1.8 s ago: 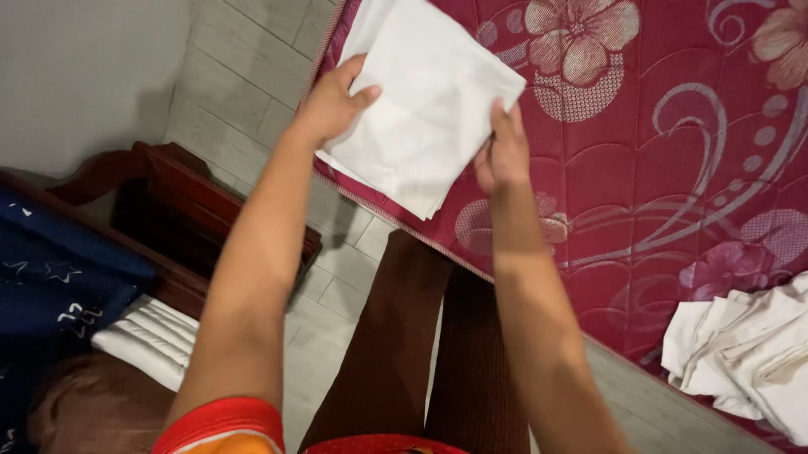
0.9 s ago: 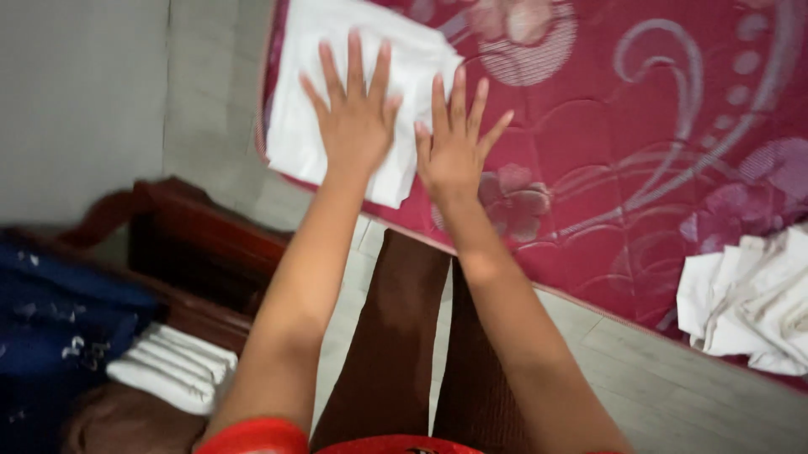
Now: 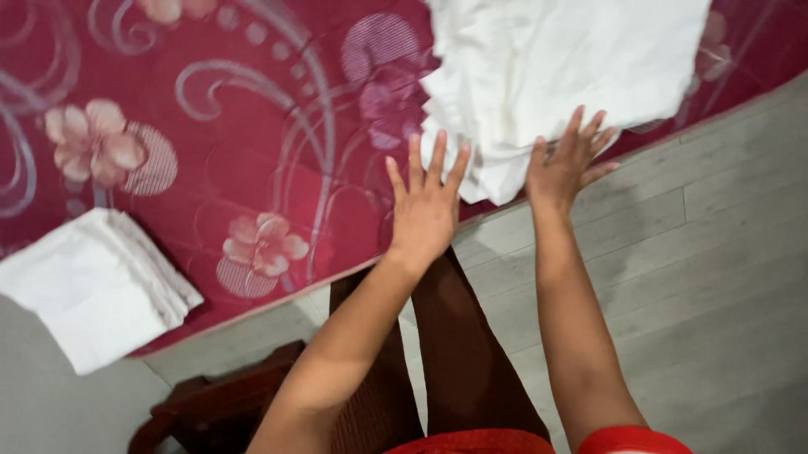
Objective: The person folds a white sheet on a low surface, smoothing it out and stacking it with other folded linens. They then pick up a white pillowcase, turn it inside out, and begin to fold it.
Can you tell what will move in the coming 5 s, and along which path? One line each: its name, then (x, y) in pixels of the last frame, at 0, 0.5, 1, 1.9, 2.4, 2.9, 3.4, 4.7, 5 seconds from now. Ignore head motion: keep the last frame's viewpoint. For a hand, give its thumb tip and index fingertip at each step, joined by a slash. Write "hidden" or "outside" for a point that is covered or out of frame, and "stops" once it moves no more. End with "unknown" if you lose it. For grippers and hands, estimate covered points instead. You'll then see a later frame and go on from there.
white embroidered pillowcase: (581, 57) (534, 62) (538, 61) (518, 54) (390, 99) (316, 144) (322, 131) (344, 135) (336, 134)
left hand: (450, 194)/(465, 143) (471, 174)/(507, 134) (467, 182)/(509, 139) (501, 57)/(495, 56) (364, 139)/(363, 131) (484, 281)/(435, 206) (398, 194)/(378, 163) (255, 191)/(232, 172) (275, 228)/(269, 241)
right hand: (538, 139)/(588, 104) (638, 98)/(659, 93) (657, 101)/(678, 105) (529, 166)/(547, 161) (554, 114)/(534, 86) (459, 109)/(435, 104) (428, 125)/(431, 109) (408, 93)/(416, 55) (349, 240)/(341, 193)

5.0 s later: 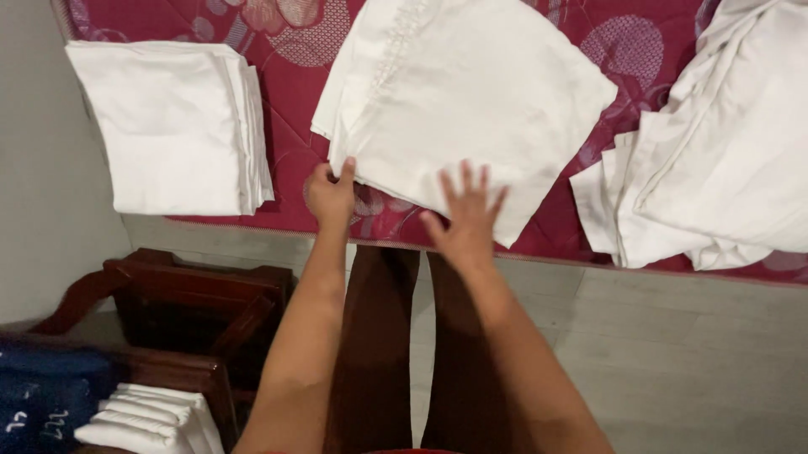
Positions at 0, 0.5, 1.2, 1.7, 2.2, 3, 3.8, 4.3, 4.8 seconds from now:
white embroidered pillowcase: (461, 107) (442, 115) (484, 108) (493, 88) (521, 76) (518, 107) (495, 121) stops
left hand: (353, 159)/(335, 167) (364, 135)/(365, 128) (380, 173)/(359, 175) (440, 203)/(416, 206) (341, 161)/(336, 154) (292, 105)/(306, 95) (426, 176)/(410, 141) (397, 113)/(388, 74) outside
right hand: (422, 213)/(444, 167) (502, 108)/(503, 100) (643, 53)/(678, 40) (646, 96)/(682, 84) (800, 4)/outside (784, 42)/(750, 38) (592, 209)/(608, 187) (587, 181)/(615, 148) (583, 180)/(607, 147)

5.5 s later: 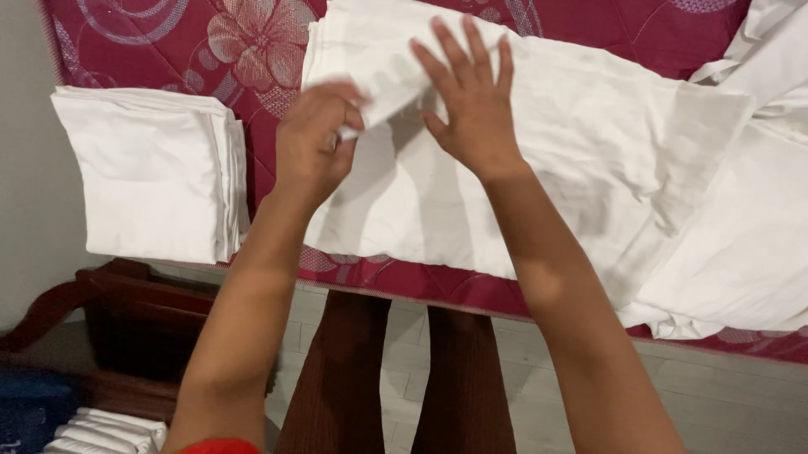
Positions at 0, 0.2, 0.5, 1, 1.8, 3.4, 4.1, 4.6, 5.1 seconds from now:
white embroidered pillowcase: (505, 158) (490, 152) (489, 149) (506, 147) (468, 214) hidden (489, 187) (499, 161) (512, 154)
left hand: (344, 114)/(346, 118) (306, 96)/(313, 97) (298, 1)/(296, 10) unknown
right hand: (429, 111)/(425, 48) (488, 123)/(491, 97) (653, 146)/(679, 126) (697, 141)/(763, 92) (621, 332)/(609, 317) unknown

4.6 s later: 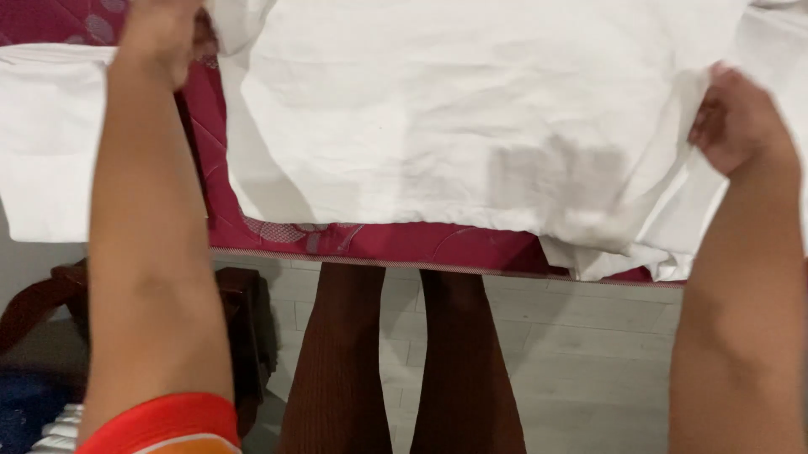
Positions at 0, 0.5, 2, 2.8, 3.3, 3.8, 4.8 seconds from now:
white embroidered pillowcase: (461, 101) (473, 90) (464, 84) stops
left hand: outside outside (532, 189)/(527, 141) (498, 131)/(485, 83) outside outside (508, 29)/outside
right hand: (732, 55)/(705, 67) (687, 138)/(681, 129) (573, 162)/(602, 129) (587, 157)/(614, 125) (596, 154)/(624, 122) (432, 53)/(430, 1) (629, 40)/outside

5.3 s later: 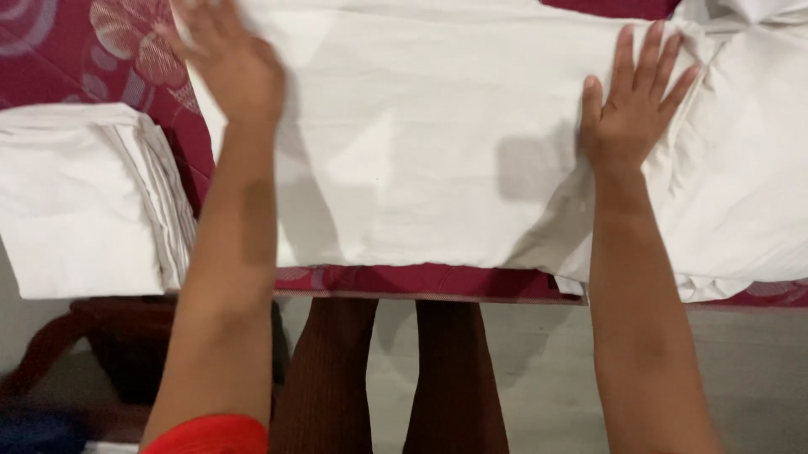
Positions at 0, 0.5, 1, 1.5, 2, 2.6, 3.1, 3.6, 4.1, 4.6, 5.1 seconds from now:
white embroidered pillowcase: (429, 132) (444, 157) (435, 167) (364, 268) (432, 136) (393, 137) (401, 142) (394, 127) (383, 125) stops
left hand: (262, 37)/outside (456, 74)/(428, 20) (418, 127)/(407, 113) (236, 150)/(253, 121) unknown
right hand: (591, 81)/(627, 38) (451, 234)/(449, 239) (445, 220)/(442, 223) (488, 329)/(482, 286) (775, 141)/(750, 156) (486, 236)/(483, 234) (507, 120)/(504, 126) (508, 77)/(523, 90) (376, 96)/(394, 53) (471, 58)/(501, 20) (374, 137)/(389, 96)

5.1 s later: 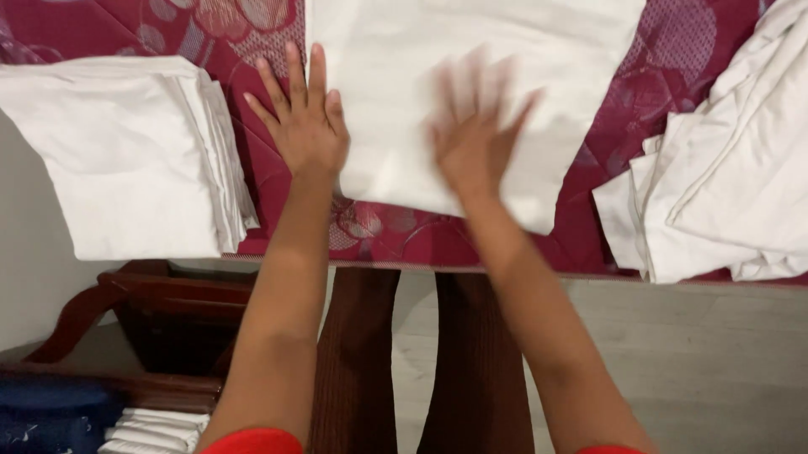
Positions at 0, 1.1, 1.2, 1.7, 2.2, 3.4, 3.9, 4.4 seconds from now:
white embroidered pillowcase: (461, 101) (427, 130) (404, 136) (398, 114) (405, 173) (373, 182) (312, 146) (302, 175)
left hand: (334, 91)/(318, 51) (307, 99)/(308, 80) (287, 115)/(283, 94) (250, 125)/(259, 110) (304, 203)/(306, 204) (340, 227)/(323, 154) (316, 192)/(268, 156) (213, 234)/(214, 165)
right hand: (443, 116)/(462, 70) (562, 128)/(554, 111) (535, 131)/(533, 113) (552, 128)/(541, 109) (517, 203)/(517, 199) (418, 222)/(432, 167) (355, 186)/(362, 167) (380, 178)/(386, 154)

